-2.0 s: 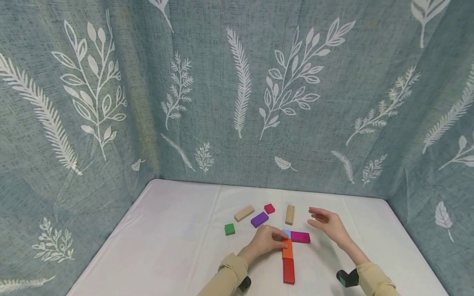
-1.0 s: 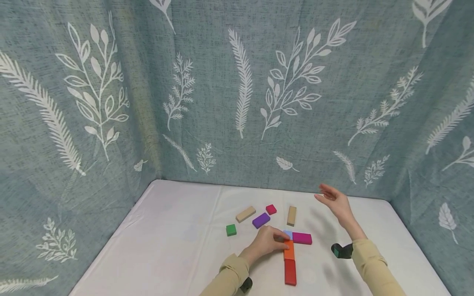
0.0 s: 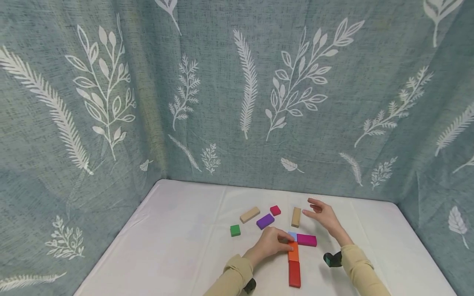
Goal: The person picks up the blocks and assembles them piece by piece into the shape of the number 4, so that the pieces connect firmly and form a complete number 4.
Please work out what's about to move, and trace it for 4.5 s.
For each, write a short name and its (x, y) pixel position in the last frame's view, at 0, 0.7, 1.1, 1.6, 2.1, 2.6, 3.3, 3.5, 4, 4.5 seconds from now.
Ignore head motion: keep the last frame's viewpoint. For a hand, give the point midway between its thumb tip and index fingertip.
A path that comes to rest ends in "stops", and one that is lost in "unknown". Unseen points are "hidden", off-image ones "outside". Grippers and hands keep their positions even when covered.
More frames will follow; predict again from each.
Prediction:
long natural wood block: (296, 217) (296, 217) (296, 217) (296, 218) (296, 219) (298, 216) (304, 200) (305, 196) (301, 195) (300, 193)
right hand: (294, 203) (289, 212) (288, 216) (286, 218) (286, 218) (289, 214) (295, 198) (296, 195) (293, 193) (291, 191)

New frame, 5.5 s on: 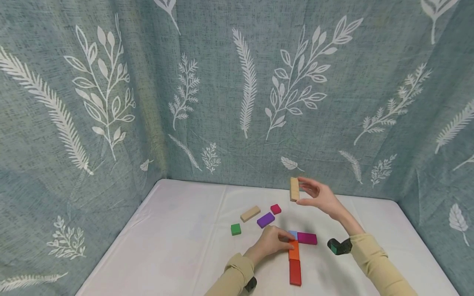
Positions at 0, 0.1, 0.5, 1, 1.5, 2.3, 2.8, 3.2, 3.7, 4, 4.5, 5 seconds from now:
long natural wood block: (295, 189) (295, 192) (295, 196) (295, 204) (294, 211) (294, 218) (293, 219) stops
right hand: (286, 188) (286, 190) (287, 195) (286, 203) (285, 208) (285, 215) (284, 217) stops

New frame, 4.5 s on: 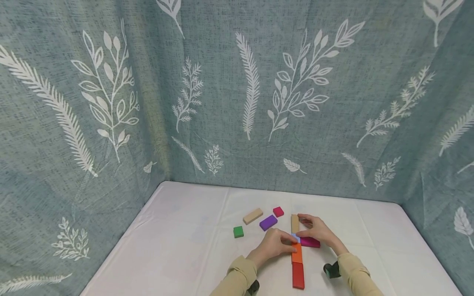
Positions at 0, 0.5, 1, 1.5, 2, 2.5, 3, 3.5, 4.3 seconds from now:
left hand: (287, 243) (287, 243) (286, 242) (287, 242) (287, 242) (287, 242) (287, 242) (287, 241) (284, 228)
right hand: (285, 222) (285, 221) (290, 210) (294, 206) (294, 218) (290, 232) (286, 239) stops

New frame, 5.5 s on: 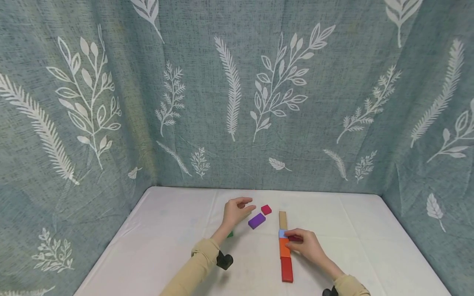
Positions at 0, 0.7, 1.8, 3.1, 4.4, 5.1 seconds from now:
purple rectangular block: (257, 220) (257, 220) (257, 220) (259, 216) (265, 221) (267, 233)
left hand: (245, 200) (248, 216) (247, 218) (248, 214) (254, 219) (256, 230)

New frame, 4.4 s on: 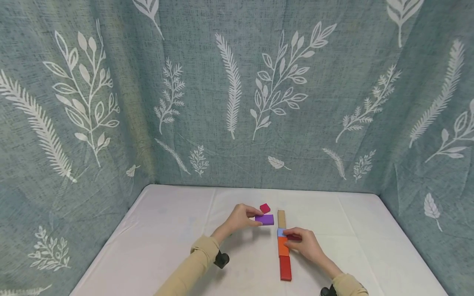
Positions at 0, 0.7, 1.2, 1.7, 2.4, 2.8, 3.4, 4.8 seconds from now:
purple rectangular block: (264, 220) (266, 232) stops
left hand: (253, 218) (255, 228) (257, 229) (258, 229) (258, 230) (259, 227) (262, 218) (233, 204)

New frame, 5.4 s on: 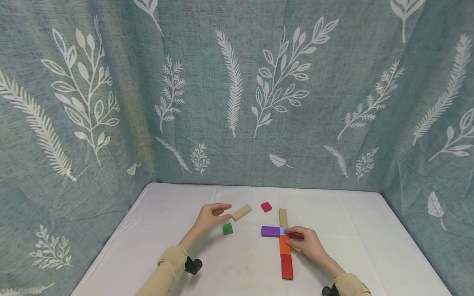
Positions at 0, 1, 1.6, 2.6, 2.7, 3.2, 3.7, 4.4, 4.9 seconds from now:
small green square block: (227, 229) (229, 228) (228, 228) (233, 222) (234, 221) (243, 220) (249, 221) (255, 226) (256, 229)
left hand: (222, 208) (220, 224) (220, 226) (225, 219) (226, 218) (233, 217) (239, 217) (245, 221) (246, 224)

